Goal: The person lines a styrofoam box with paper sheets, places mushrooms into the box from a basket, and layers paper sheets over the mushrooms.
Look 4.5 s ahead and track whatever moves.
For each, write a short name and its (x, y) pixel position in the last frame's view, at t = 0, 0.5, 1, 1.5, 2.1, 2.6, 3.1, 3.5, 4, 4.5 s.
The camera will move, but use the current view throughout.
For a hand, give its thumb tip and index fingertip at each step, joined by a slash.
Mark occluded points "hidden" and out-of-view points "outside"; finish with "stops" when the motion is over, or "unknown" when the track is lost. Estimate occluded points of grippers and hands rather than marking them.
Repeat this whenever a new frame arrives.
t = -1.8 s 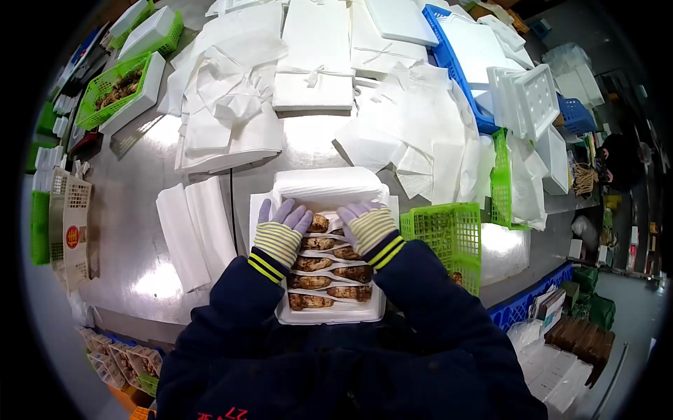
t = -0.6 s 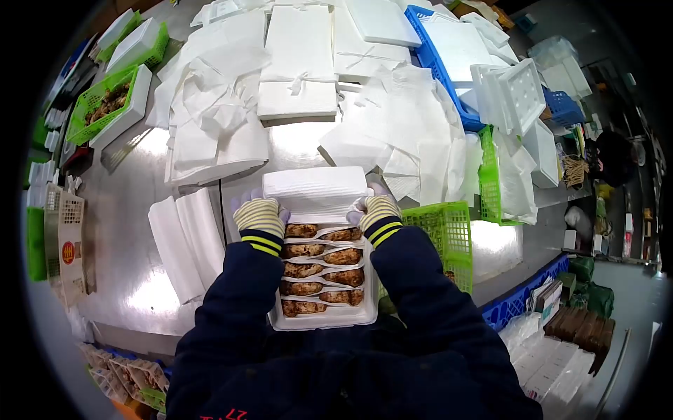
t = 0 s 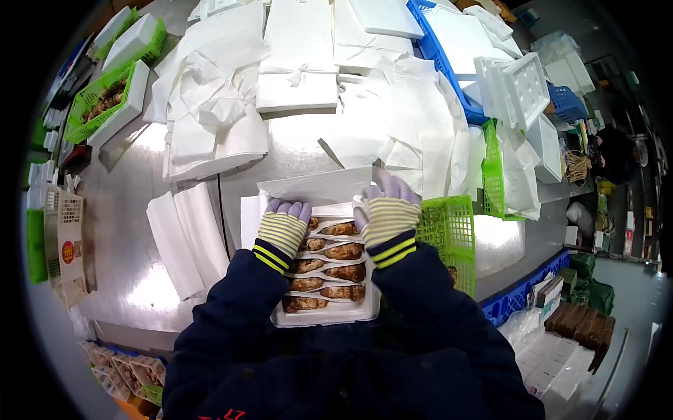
brown mushroom: (452, 274) (452, 274) (452, 277) (447, 261) (328, 209) (334, 214) stops
pleated white paper liner: (321, 195) (322, 200) (324, 204) (320, 206) (308, 203) (317, 195) (315, 203) (324, 196) (316, 204) (305, 210)
left hand: (305, 226)/(306, 206) (298, 224)/(302, 208) (284, 237)/(292, 217) (289, 242)/(298, 221) (302, 235)/(310, 215) (284, 208)/(279, 189) (282, 203)/(270, 195) (326, 221)/(331, 199) (307, 217)/(300, 204) (259, 234)/(251, 218)
right hand: (356, 212)/(365, 191) (330, 241)/(333, 215) (458, 279)/(465, 262) (440, 271)/(450, 251) (350, 219)/(343, 202) (356, 203)/(359, 188) (353, 202)/(365, 201) (355, 204)/(364, 194) (322, 217)/(324, 201) (332, 214)/(329, 201)

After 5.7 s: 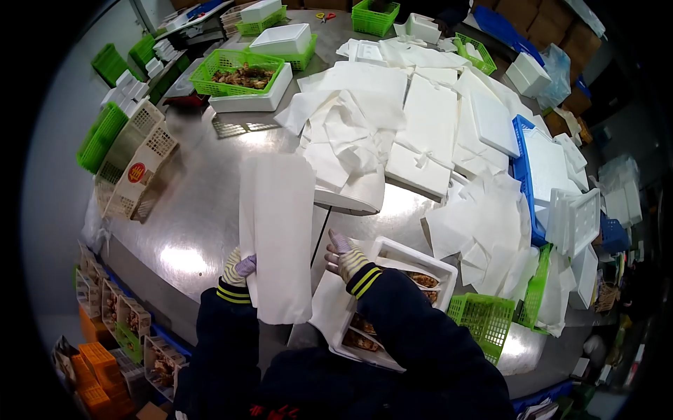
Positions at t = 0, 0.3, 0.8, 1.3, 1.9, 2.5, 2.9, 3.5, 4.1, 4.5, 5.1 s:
stack of white paper sheets: (277, 237) (272, 232) (266, 241) (266, 241) (280, 243) (302, 241) stops
soft white paper sheet: (284, 237) (290, 234) (309, 237) (298, 244) (402, 220) (383, 325) (380, 360) (422, 264) (412, 266) (422, 266) (427, 272)
left hand: (256, 251)/(263, 240) (249, 249)/(257, 240) (315, 268)/(303, 242) (302, 261)/(305, 254) (275, 232)/(262, 216) (361, 339)/(374, 325) (361, 376)/(375, 339) (394, 261)/(405, 250) (388, 259)/(387, 255) (415, 279)/(425, 269) (417, 275)/(420, 264)
right hand: (332, 227)/(334, 237) (334, 234)/(319, 234) (307, 281)/(310, 241) (309, 279)/(327, 236) (514, 229)/(519, 193) (417, 339)/(430, 297) (392, 373)/(383, 354) (440, 276)/(440, 270) (435, 276)/(433, 269) (432, 276)/(433, 268) (442, 278)/(441, 272)

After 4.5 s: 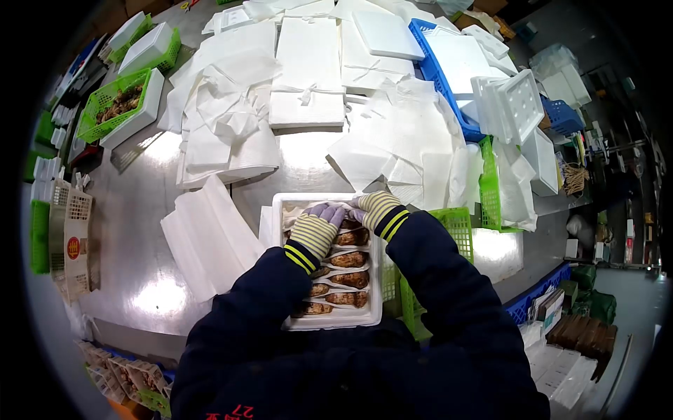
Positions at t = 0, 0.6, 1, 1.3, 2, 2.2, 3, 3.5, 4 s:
pleated white paper liner: (335, 250) (335, 250) (335, 250) (335, 250) (335, 250) (335, 250) (335, 250) (327, 239) (337, 248)
soft white paper sheet: (339, 207) (347, 211) (349, 211) (351, 212) (347, 212) (346, 213) (323, 212) stops
left hand: (334, 225)/(340, 210) (335, 220)/(335, 206) (336, 222)/(337, 207) (339, 219)/(339, 206) (331, 217)/(335, 202) (331, 220)/(333, 206) (300, 231)/(302, 216) (311, 238)/(319, 224) (334, 231)/(341, 219)
right hand: (354, 213)/(353, 205) (367, 212)/(364, 206) (362, 217)/(362, 207) (364, 217)/(361, 208) (356, 211)/(361, 207) (361, 219)/(360, 211) (352, 222)/(346, 211) (349, 245)/(349, 239) (363, 227)/(356, 216)

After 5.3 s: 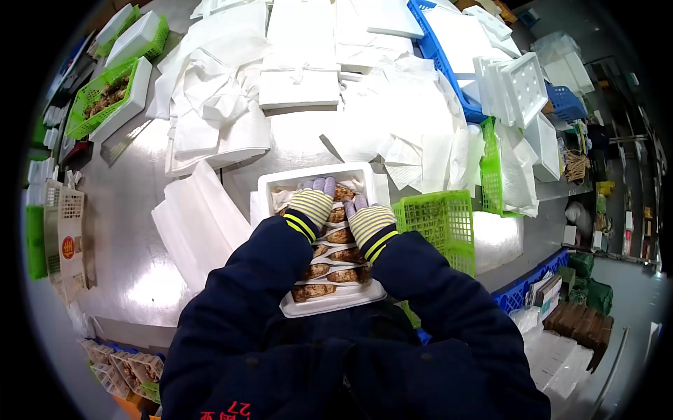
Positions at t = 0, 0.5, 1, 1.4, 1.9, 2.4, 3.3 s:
flat white paper sheet: (254, 208) (254, 208) (254, 208) (254, 208) (259, 247) (258, 226) (318, 220)
left hand: (324, 197)/(329, 178) (365, 242)/(363, 209) (348, 232)/(347, 200) (311, 315)/(310, 298) (273, 297)/(266, 283) (273, 280)/(266, 274) (315, 322)/(312, 314)
right hand: (357, 215)/(352, 200) (401, 237)/(395, 219) (396, 254)/(391, 236) (343, 295)/(335, 286) (366, 272)/(363, 260) (377, 249)/(371, 246) (325, 280)/(319, 259)

